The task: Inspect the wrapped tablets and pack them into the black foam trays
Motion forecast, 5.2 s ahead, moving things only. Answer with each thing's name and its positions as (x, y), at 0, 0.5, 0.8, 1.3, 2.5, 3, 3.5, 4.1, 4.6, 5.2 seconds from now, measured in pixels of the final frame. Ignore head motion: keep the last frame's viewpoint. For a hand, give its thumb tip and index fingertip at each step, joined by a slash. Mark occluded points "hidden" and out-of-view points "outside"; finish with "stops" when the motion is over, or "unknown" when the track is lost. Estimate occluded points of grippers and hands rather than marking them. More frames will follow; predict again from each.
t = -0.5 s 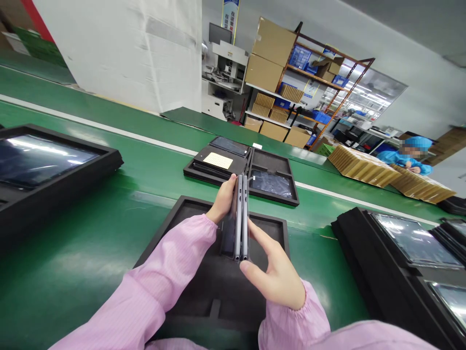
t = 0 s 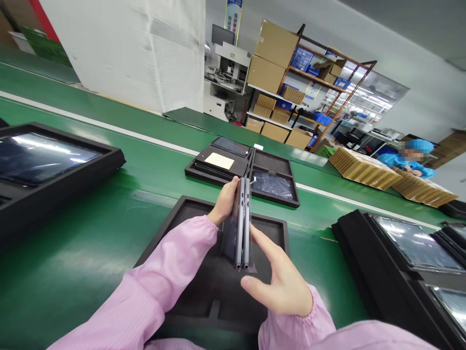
pair of plastic-wrapped gray tablets: (241, 224) (246, 264) (248, 273) (249, 276) (236, 244) (224, 245) (222, 247) (224, 247) (225, 248) (223, 254)
left hand: (240, 173)/(242, 194) (248, 194)/(250, 213) (253, 202)/(256, 220) (256, 211)/(255, 225) unknown
right hand: (245, 277)/(241, 220) (251, 266)/(254, 217) (252, 259)/(262, 212) (250, 265)/(263, 213) (224, 304)/(248, 236) (231, 315)/(217, 241) (227, 296)/(219, 248) (235, 280)/(220, 248) (237, 283)/(221, 252) (227, 257)/(228, 260)

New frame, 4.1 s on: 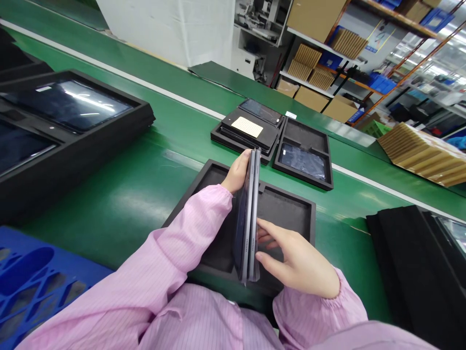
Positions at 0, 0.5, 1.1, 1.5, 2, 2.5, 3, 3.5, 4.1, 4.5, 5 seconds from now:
pair of plastic-wrapped gray tablets: (249, 218) (251, 220) (250, 226) (248, 226) (247, 228) (245, 228) (248, 230) (246, 229) (248, 224) (250, 233) (250, 241)
left hand: (250, 146)/(258, 159) (252, 149)/(260, 158) (254, 150)/(266, 155) (252, 151)/(266, 155) (251, 151)/(266, 156) (251, 152)/(265, 157) (252, 153)/(266, 158) (251, 152)/(264, 157) (251, 151)/(263, 156) (255, 155)/(268, 159) (258, 160)/(273, 165)
right hand: (260, 253)/(245, 219) (261, 257)/(247, 223) (253, 229)/(254, 233) (248, 255)/(248, 227) (244, 252)/(247, 233) (243, 250)/(246, 235) (247, 263)/(248, 239) (252, 274)/(248, 238) (257, 273)/(245, 232) (258, 246)/(254, 230) (258, 254)/(258, 240)

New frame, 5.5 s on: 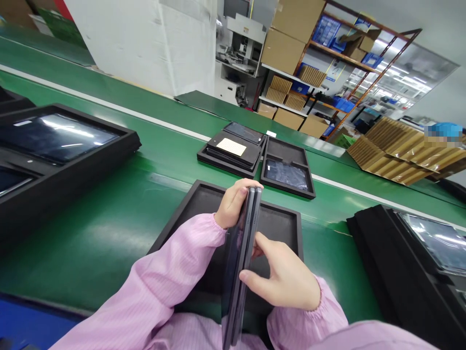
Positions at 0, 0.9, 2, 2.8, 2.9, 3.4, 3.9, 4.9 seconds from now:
pair of plastic-wrapped gray tablets: (240, 264) (247, 267) (261, 224) (262, 243) (264, 244) (271, 240) (276, 245) (279, 239)
left hand: (245, 187)/(261, 190) (253, 201)/(273, 195) (256, 165)/(262, 180) (265, 184)/(270, 193) (267, 185)/(271, 193) (277, 187)/(278, 195) (280, 193)/(281, 196) (282, 193)/(278, 194)
right hand: (242, 273)/(245, 261) (255, 244)/(263, 256) (253, 259)/(259, 267) (250, 294)/(266, 289) (251, 295)/(266, 290) (260, 289)/(274, 289) (271, 312)/(285, 293) (294, 251)/(306, 271)

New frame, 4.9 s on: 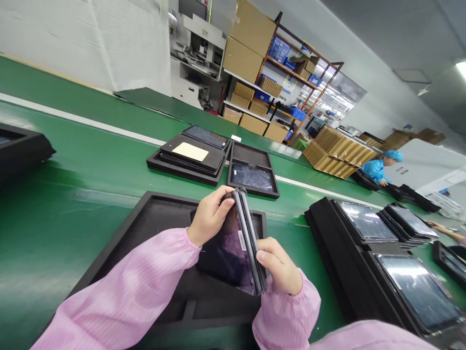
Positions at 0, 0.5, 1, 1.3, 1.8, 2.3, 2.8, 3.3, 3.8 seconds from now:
pair of plastic-wrapped gray tablets: (237, 244) (236, 238) (238, 247) (240, 245) (238, 243) (240, 248) (239, 259) (244, 278) (247, 274)
left hand: (235, 198)/(237, 199) (237, 191)/(238, 196) (240, 197)/(242, 201) (243, 197)/(245, 201) (240, 193)/(242, 202) (241, 197)/(243, 203) (243, 204)/(246, 205) (248, 223)/(250, 220) (254, 220)/(255, 218)
right hand: (251, 253)/(265, 270) (253, 241)/(255, 260) (254, 254)/(254, 264) (258, 250)/(252, 252) (256, 244)/(252, 247) (251, 254)/(254, 252) (255, 290)/(254, 264) (252, 293)/(264, 281) (261, 254)/(271, 271)

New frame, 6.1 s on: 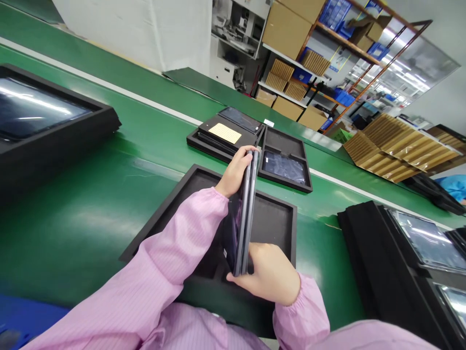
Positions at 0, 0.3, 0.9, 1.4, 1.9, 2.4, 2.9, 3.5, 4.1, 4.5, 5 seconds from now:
pair of plastic-wrapped gray tablets: (242, 214) (239, 210) (242, 217) (244, 226) (244, 226) (243, 223) (243, 223) (248, 239) (263, 248) (257, 227) (256, 252)
left hand: (251, 155)/(257, 153) (245, 151)/(249, 151) (251, 156)/(257, 154) (258, 165)/(265, 160) (257, 163)/(264, 159) (255, 159)/(262, 157) (254, 159)/(261, 156) (262, 192)/(271, 167) (271, 221)/(291, 185) (258, 210)/(278, 183) (279, 221)/(289, 187)
right hand: (230, 278)/(239, 268) (231, 278)/(241, 266) (239, 252)/(256, 265) (244, 249)/(261, 264) (248, 241)/(253, 263) (248, 234)/(251, 255) (248, 233)/(249, 253) (258, 214)/(264, 230) (264, 226)/(279, 177) (249, 229)/(267, 169) (262, 230)/(277, 175)

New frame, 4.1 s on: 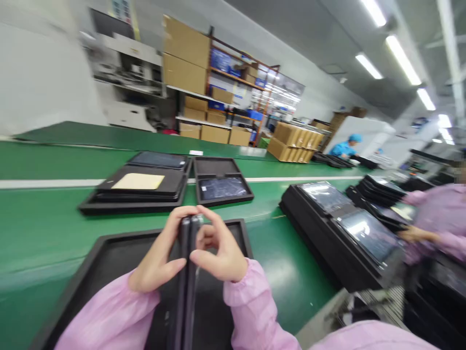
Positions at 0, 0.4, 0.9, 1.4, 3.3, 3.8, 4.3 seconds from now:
pair of plastic-wrapped gray tablets: (185, 287) (184, 267) (180, 296) (178, 306) hidden (113, 284) (147, 294)
left hand: (186, 256)/(198, 212) (180, 250)/(194, 214) (187, 253)/(203, 214) (190, 269)/(209, 224) unknown
right hand: (178, 266)/(192, 209) (164, 279)/(182, 205) (179, 270)/(192, 206) (193, 250)/(198, 219) unknown

